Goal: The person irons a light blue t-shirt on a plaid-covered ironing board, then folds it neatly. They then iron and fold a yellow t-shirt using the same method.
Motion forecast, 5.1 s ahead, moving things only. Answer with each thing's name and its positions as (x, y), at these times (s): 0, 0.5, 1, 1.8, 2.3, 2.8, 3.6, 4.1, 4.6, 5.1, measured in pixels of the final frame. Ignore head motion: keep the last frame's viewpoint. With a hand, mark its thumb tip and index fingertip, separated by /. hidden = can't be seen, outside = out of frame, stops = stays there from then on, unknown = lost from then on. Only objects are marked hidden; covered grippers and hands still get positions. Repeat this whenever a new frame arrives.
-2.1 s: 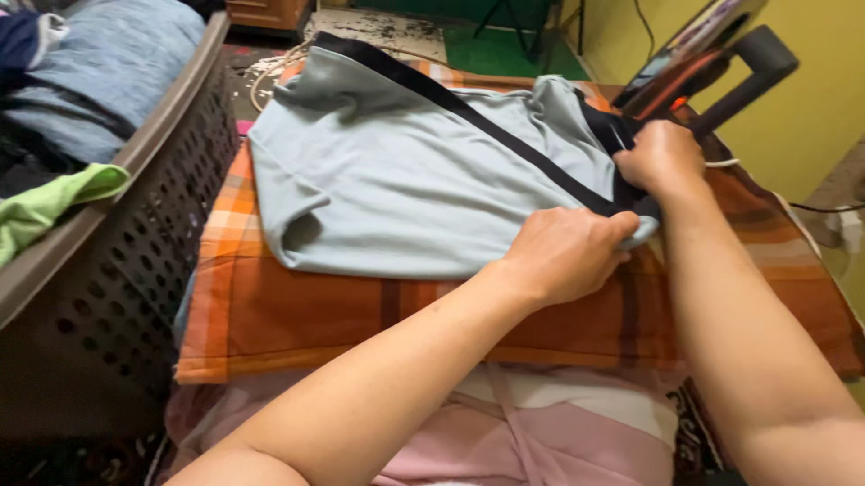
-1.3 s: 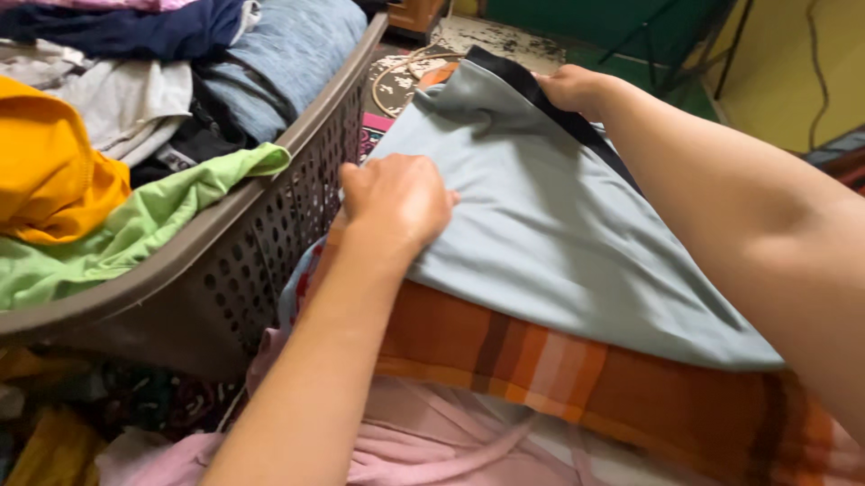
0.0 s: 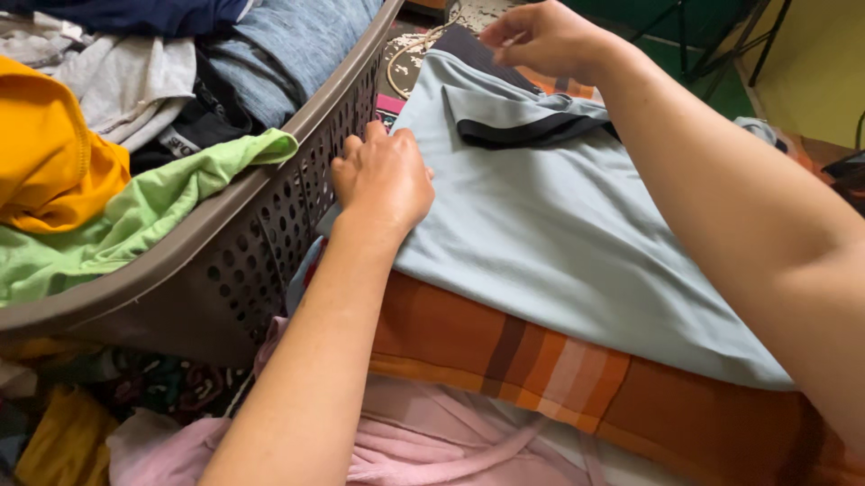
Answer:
light blue t-shirt with black trim: (554, 223) (544, 215) (515, 199) (535, 180) (533, 177) (534, 176) (514, 169) (530, 179) (557, 194) (517, 177)
left hand: (428, 175)/(404, 158) (384, 149)/(358, 151) (388, 179)/(349, 152) (668, 315)/(681, 293) (693, 323)/(691, 321) (656, 164)/(631, 191) (618, 167)/(595, 173) (606, 204)/(623, 142) (748, 321)/(732, 242) (783, 309)/(777, 305)
right hand: (489, 71)/(476, 50) (518, 22)/(512, 14) (459, 47)/(475, 8) (615, 140)/(632, 137) (653, 160)/(668, 139) (648, 213)/(648, 182) (629, 153)/(648, 158) (723, 243)/(717, 250) (799, 301)/(784, 308) (738, 237)/(766, 235)

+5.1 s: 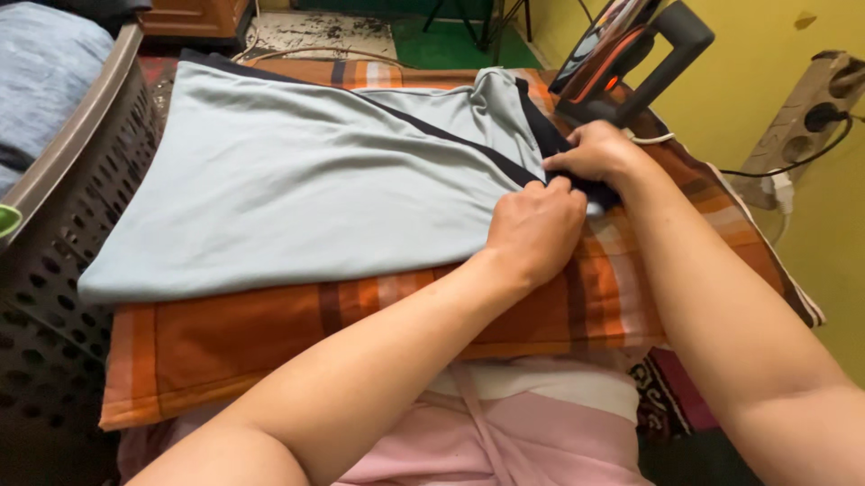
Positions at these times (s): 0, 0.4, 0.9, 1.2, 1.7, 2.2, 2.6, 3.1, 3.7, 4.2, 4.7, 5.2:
light blue t-shirt with black trim: (345, 175) (345, 175) (297, 161) (310, 164) (317, 174) (328, 188) (337, 187) (344, 180) (347, 175) (346, 170) (358, 172) (361, 161)
left hand: (570, 210)/(568, 209) (534, 113)/(519, 130) (487, 98)/(482, 100) (505, 84)/(509, 75) (494, 78)/(503, 63) (498, 161)/(497, 166) (503, 204)/(504, 198) (554, 219)/(534, 208) (580, 247)/(583, 199) (514, 254)/(492, 192) (522, 267)/(493, 203) (369, 168)/(370, 178)
right hand: (550, 166)/(571, 157) (573, 162)/(610, 159) (571, 179)/(584, 170) (538, 242)/(546, 235) (576, 176)/(577, 200) (574, 179)/(592, 189) (589, 215)/(615, 230) (624, 178)/(636, 191) (558, 144)/(545, 129) (447, 103)/(451, 106) (384, 120)/(405, 103) (394, 179)/(383, 135)

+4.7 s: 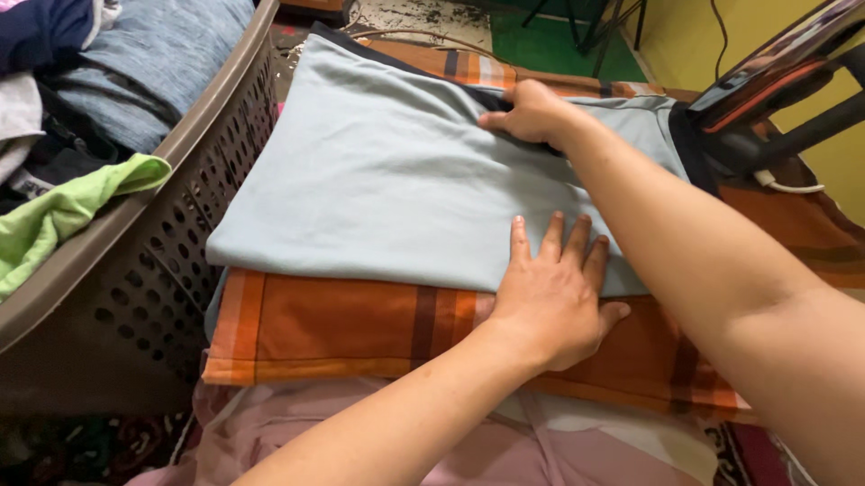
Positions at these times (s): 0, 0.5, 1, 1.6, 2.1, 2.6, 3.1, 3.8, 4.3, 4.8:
black and orange iron: (784, 97) (784, 97) (784, 97) (784, 97) (795, 102) (599, 174) (415, 123) (399, 125) (397, 95) (480, 152)
left hand: (621, 310)/(597, 234) (474, 176)/(467, 185) (403, 188)/(359, 152) (569, 230)/(527, 176) (635, 292)/(610, 233) (413, 201)/(401, 173) (390, 224)/(309, 182) (400, 207)/(291, 161) (378, 232)/(301, 190) (352, 195)/(275, 171)
right hand: (481, 123)/(503, 107) (492, 190)/(485, 141) (612, 213)/(636, 181) (678, 235)/(702, 217) (815, 88)/(848, 89) (569, 151)/(609, 116) (380, 106)/(430, 64) (368, 122)/(389, 68) (350, 62)/(383, 36) (439, 130)/(494, 103)

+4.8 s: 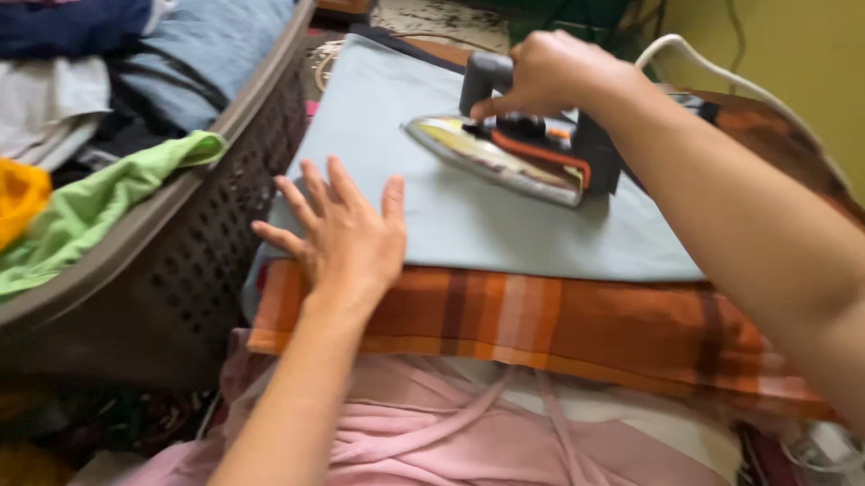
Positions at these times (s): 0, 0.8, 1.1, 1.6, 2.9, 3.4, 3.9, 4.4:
black and orange iron: (520, 142) (676, 159) (698, 138) (736, 201) (753, 167) (768, 187) (734, 195) (829, 129)
left hand: (397, 180)/(325, 156) (532, 213)/(498, 165) (531, 215)/(497, 165) (596, 240)/(563, 186) (689, 296)/(663, 229) (730, 202)/(706, 213) (559, 217)/(532, 173) (569, 227)/(538, 177)
right hand: (477, 122)/(529, 98) (636, 124)/(705, 111) (671, 103)/(733, 108) (668, 179)/(723, 143) (721, 134)/(800, 127) (722, 143)/(790, 142) (690, 163)/(765, 155) (849, 85)/outside

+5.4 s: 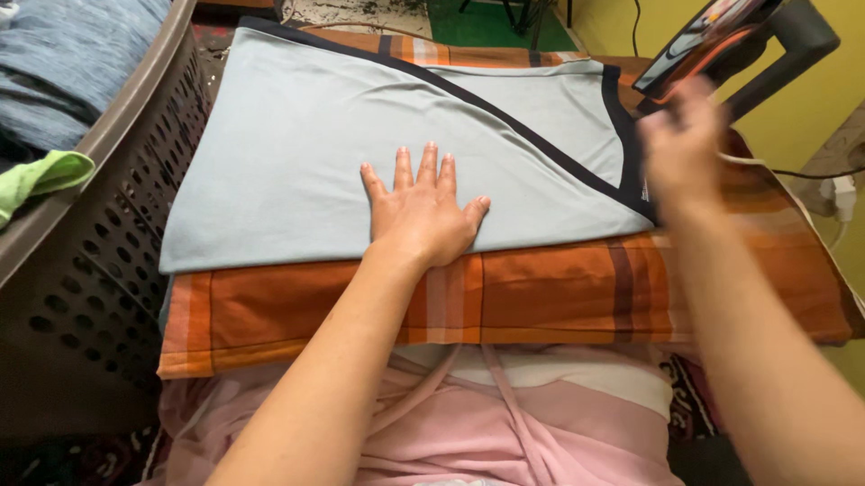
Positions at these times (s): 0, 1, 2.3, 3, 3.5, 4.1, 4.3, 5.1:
light blue t-shirt with black trim: (406, 142) (414, 148) (425, 97) (412, 86) (414, 86) (415, 92) (417, 115) (466, 150)
left hand: (480, 201)/(445, 154) (198, 195)/(174, 204) (233, 27)/(238, 24) (242, 99)/(247, 105) (214, 113)/(223, 106) (182, 105)/(199, 108) (175, 109)/(176, 105) (224, 109)/(189, 64)
right hand: (653, 124)/(683, 87) (490, 249)/(447, 211) (558, 76)/(565, 60) (475, 97)/(483, 77) (538, 127)/(510, 101) (610, 120)/(574, 106) (642, 139)/(609, 124) (739, 201)/(684, 175)

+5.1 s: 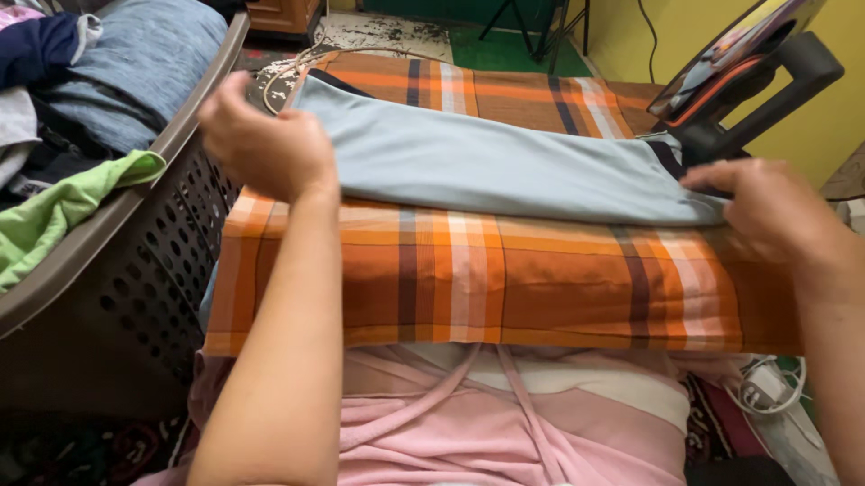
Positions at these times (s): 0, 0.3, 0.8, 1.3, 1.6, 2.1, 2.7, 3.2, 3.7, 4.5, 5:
light blue t-shirt with black trim: (487, 165) (473, 162) (497, 156) (486, 159) (486, 159) (486, 159) (486, 159) (486, 159) (465, 163) (560, 160) (563, 175)
left hand: (272, 121)/(246, 82) (364, 114)/(348, 112) (311, 79)/(294, 85) (283, 55)/(269, 43) (393, 110)/(396, 111) (368, 121)/(343, 102) (368, 134)/(336, 111) (315, 132)/(249, 132) (339, 142)/(336, 158) (640, 209)/(657, 183) (486, 146)/(481, 123)
right hand: (751, 214)/(696, 190) (540, 141)/(534, 112) (403, 161)/(397, 137) (347, 186)/(335, 156) (370, 209)/(356, 193) (587, 178)/(597, 152) (592, 176)/(613, 150) (410, 176)/(418, 142) (490, 80)/(489, 76) (721, 142)/(652, 127) (643, 193)/(649, 136)

